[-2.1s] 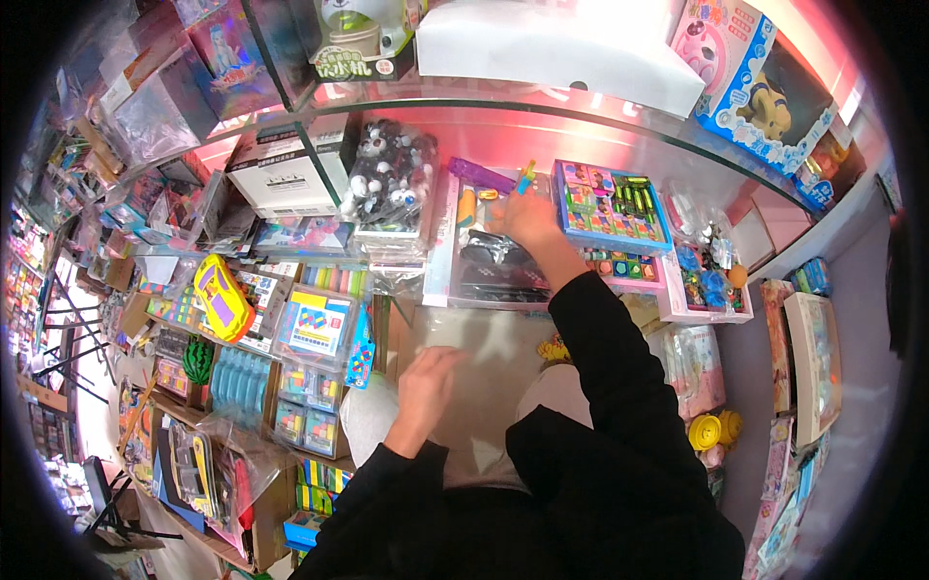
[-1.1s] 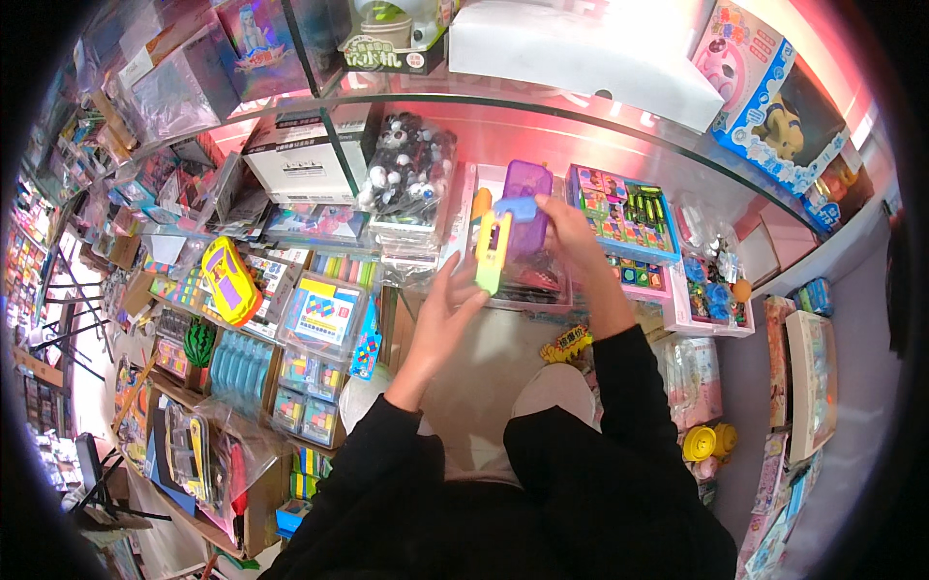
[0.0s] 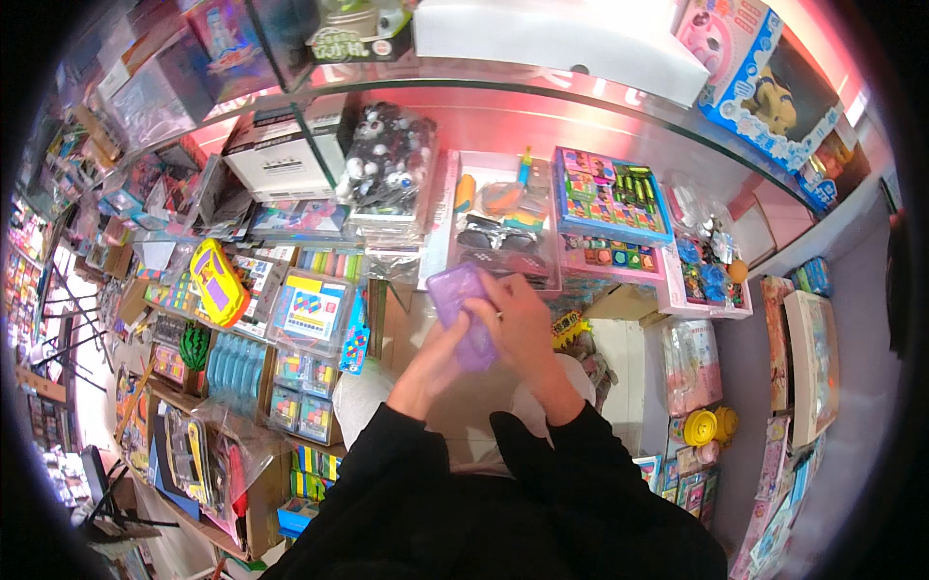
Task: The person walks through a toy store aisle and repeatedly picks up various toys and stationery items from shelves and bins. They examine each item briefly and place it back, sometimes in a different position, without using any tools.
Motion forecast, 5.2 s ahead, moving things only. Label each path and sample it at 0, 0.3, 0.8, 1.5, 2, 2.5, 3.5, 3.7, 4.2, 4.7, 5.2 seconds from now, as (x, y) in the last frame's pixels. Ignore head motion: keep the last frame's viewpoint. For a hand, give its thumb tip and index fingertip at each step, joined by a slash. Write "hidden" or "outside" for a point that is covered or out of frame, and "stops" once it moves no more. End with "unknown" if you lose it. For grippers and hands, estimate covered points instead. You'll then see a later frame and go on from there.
purple translucent plastic case: (463, 315) (410, 354) (402, 357) (367, 372) (366, 378) (415, 364) (354, 381) (347, 378) (357, 374) (369, 369) (550, 199)
orange and teal carrot-shaped toy: (464, 193) (464, 193) (464, 193) (471, 171) (487, 169) (429, 348) (363, 363) (353, 361) (367, 358) (379, 351) hidden
bunch of small clear cases with orange toys: (508, 202) (508, 202) hidden hidden hidden hidden (406, 352) (397, 352) (411, 347) (424, 341) (598, 191)
small clear case with yellow toy: hidden hidden hidden hidden hidden (524, 202) hidden hidden (571, 166) (633, 210) (633, 210)
left hand: (459, 308)/(471, 294) (415, 347)/(428, 330) (391, 351)/(406, 333) (360, 365)/(375, 349) (355, 367)/(372, 351) (384, 361)/(435, 330) (338, 357)/(394, 329) (330, 358)/(383, 329) (337, 358)/(390, 324) (357, 343)/(412, 318) (557, 184)/(574, 190)
right hand: (480, 299)/(481, 279) (576, 325)/(571, 319) (493, 195)/(494, 157) (476, 185)/(463, 141) (489, 185)/(487, 133) (472, 369)/(427, 305) (518, 218)/(508, 200) (518, 216)/(508, 195) (560, 182)/(565, 164) (512, 256)/(512, 233) (610, 209)/(606, 195)

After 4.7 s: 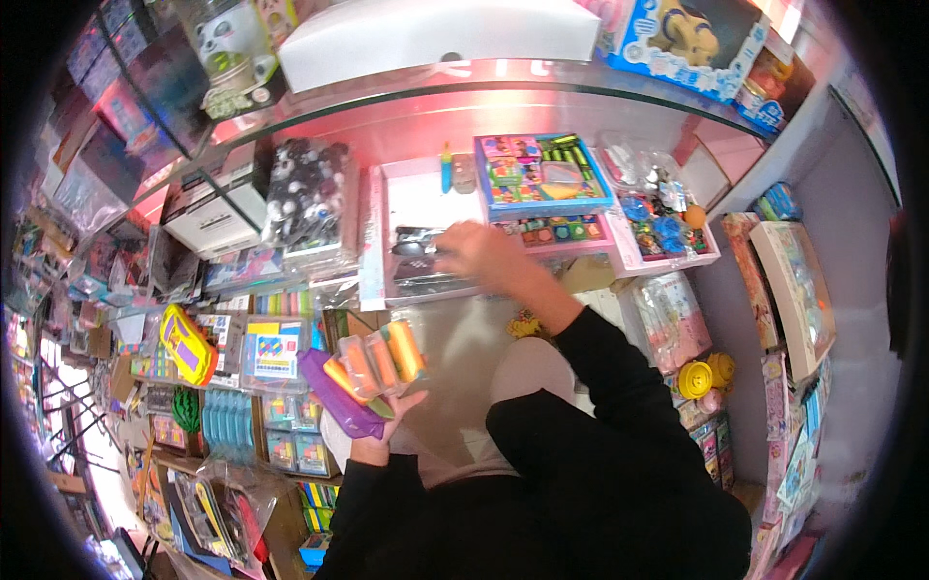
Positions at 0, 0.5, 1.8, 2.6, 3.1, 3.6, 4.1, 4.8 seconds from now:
purple translucent plastic case: (338, 397) (471, 195) (510, 180) stops
orange and teal carrot-shaped toy: (343, 378) hidden (489, 154) stops
bunch of small clear cases with orange toys: (382, 360) (522, 173) (554, 146) stops
blue and yellow pen-shaped toy: (446, 170) hidden (441, 178) (475, 128) hidden hidden hidden hidden
left hand: (320, 376)/(365, 340) (467, 178)/(491, 179) (404, 313)/(405, 287) (408, 323)/(409, 314) (377, 297)/(387, 294) (378, 293)/(387, 289) (378, 294)/(387, 291) (373, 269)/(384, 265)
right hand: (447, 258)/(443, 235) (533, 188)/(529, 174) (445, 178)/(443, 169) (488, 141)/(479, 127) (437, 289)/(425, 231) (445, 202)/(444, 189) (453, 190)/(453, 183) (480, 215)/(472, 168)

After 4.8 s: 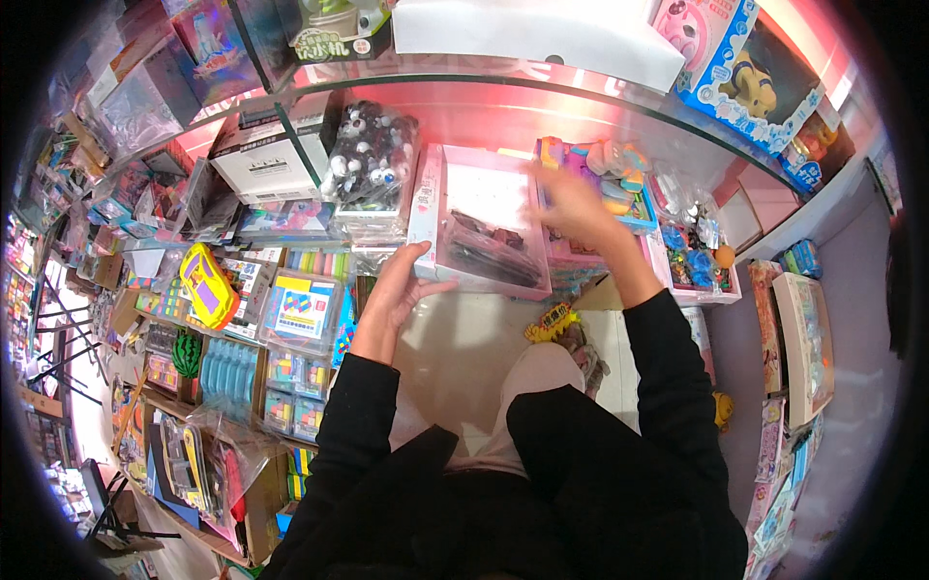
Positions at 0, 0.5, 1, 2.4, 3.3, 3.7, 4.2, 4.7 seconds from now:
bundle of black sunglasses in plastic sleeves: (491, 249) (473, 249) (503, 209) (489, 210) (471, 216) (359, 303) (342, 323) (382, 308)
left hand: (423, 244)/(432, 243) (425, 255)/(434, 249) (421, 246)/(431, 245) (489, 195)/(473, 189) (481, 208)/(487, 204) (351, 325)/(367, 273) (336, 347)/(351, 306) (372, 333)/(392, 301)
right hand: (534, 213)/(534, 167) (489, 284)/(485, 215) (501, 232)/(517, 172) (498, 201)/(489, 204) (501, 166)/(491, 158) (500, 298)/(503, 288) (511, 317)/(509, 311) (512, 315)/(513, 311)

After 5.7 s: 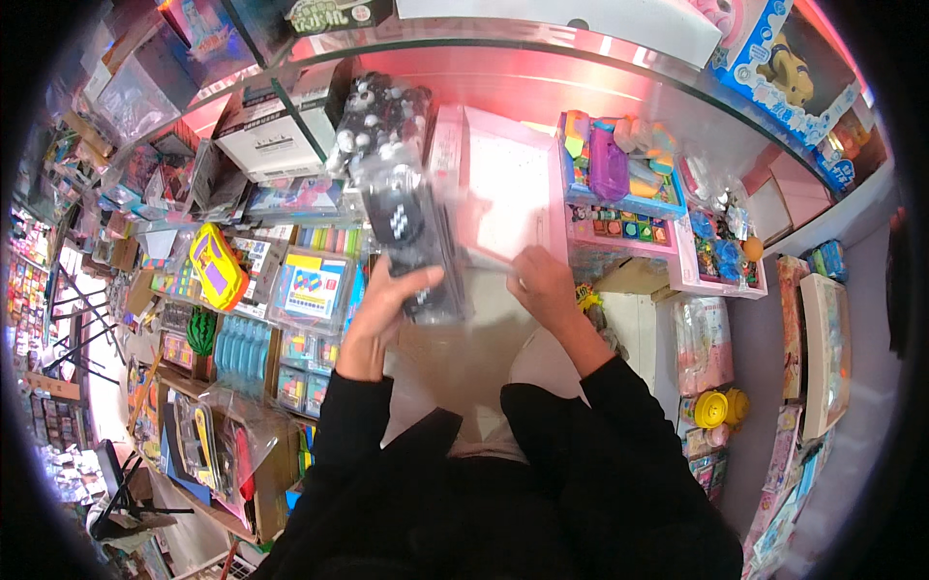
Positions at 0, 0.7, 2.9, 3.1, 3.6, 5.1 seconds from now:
bundle of black sunglasses in plastic sleeves: (411, 241) (347, 375) outside outside outside outside
pink cardboard display tray: (501, 188) (490, 233) (317, 562) (307, 564) (267, 570) (282, 468)
left hand: (435, 272)/(431, 240) (365, 424)/(373, 341) outside outside outside outside
right hand: (517, 277)/(523, 274) (555, 357)/(554, 351) (317, 566)/(310, 558) (303, 570)/(295, 562) (272, 569)/(264, 560) (316, 444)/(311, 450)

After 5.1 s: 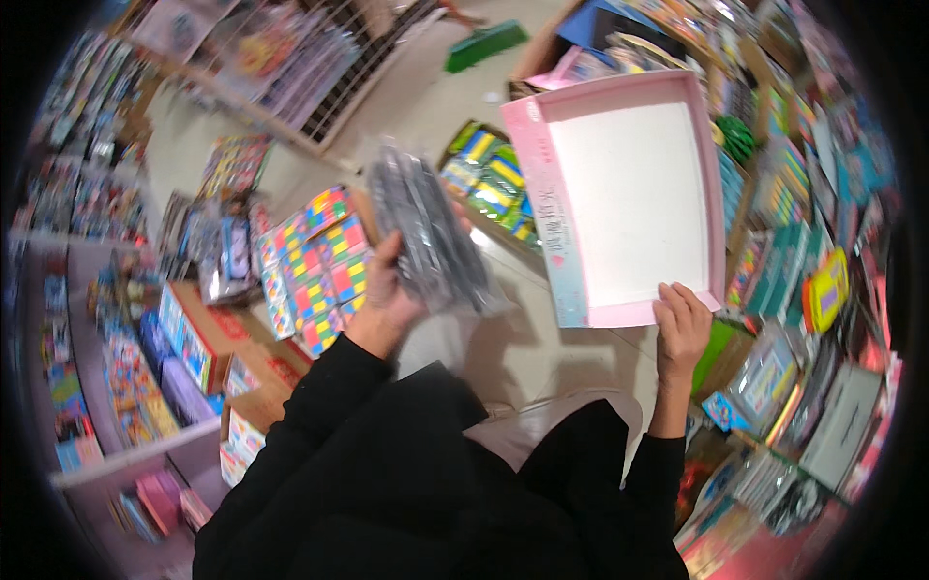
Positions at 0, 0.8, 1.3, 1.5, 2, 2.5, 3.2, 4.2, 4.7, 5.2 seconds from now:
bundle of black sunglasses in plastic sleeves: (427, 232) (590, 208) (565, 193) (571, 197) (554, 318) (524, 317) stops
pink cardboard display tray: (620, 200) (596, 373) (572, 398) (572, 398) (572, 398) (571, 399) (574, 393) (567, 397) stops
gray-brown and pink cleaning rag: hidden hidden (551, 508) (542, 501) (536, 496) (565, 451) (590, 387) (575, 437) (572, 471) (546, 431)
left hand: (389, 239)/(446, 190) (578, 203)/(603, 205) (561, 187)/(587, 178) (567, 194)/(591, 189) (537, 330)/(549, 314) (568, 339)/(586, 329) (573, 333)/(575, 331) (571, 336)/(583, 337) stops
right hand: (661, 311)/(662, 306) (600, 457)/(605, 453) (550, 470)/(563, 464) (524, 498)/(530, 512) (529, 503)/(528, 517) (555, 465)/(560, 470) (587, 366)/(603, 361) (554, 421)/(558, 415) (567, 443)/(581, 439) (543, 386)/(544, 385)

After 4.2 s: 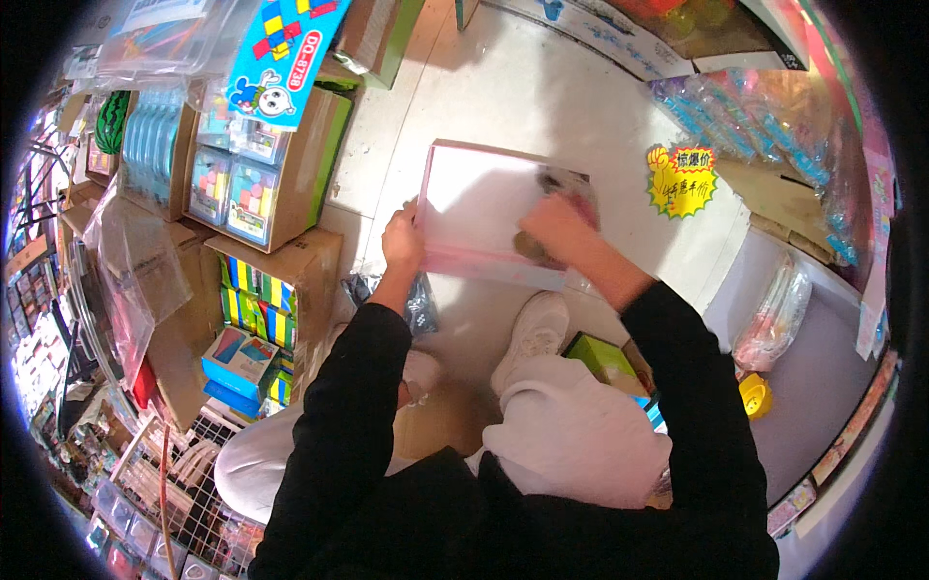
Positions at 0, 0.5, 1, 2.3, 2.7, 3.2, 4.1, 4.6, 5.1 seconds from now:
pink cardboard display tray: (505, 213) (502, 212) (503, 215) (563, 347) (462, 458) (373, 426) (317, 445) (294, 470) (310, 443)
gray-brown and pink cleaning rag: (559, 217) (618, 226) (559, 243) (694, 321) (694, 321) (687, 292) hidden hidden hidden
left hand: (416, 223)/(416, 201) (416, 224)/(414, 196) (415, 221)/(419, 196) (274, 472)/(219, 535) (295, 375)/(297, 366) (271, 378)/(276, 359) (239, 389)/(231, 372) (231, 402)/(216, 388) (243, 395)/(230, 372)
right hand: (540, 243)/(531, 233) (575, 218)/(566, 195) (494, 248)/(495, 242) (723, 309)/(801, 246) (652, 286)/(681, 253) (672, 278)/(672, 282) unknown

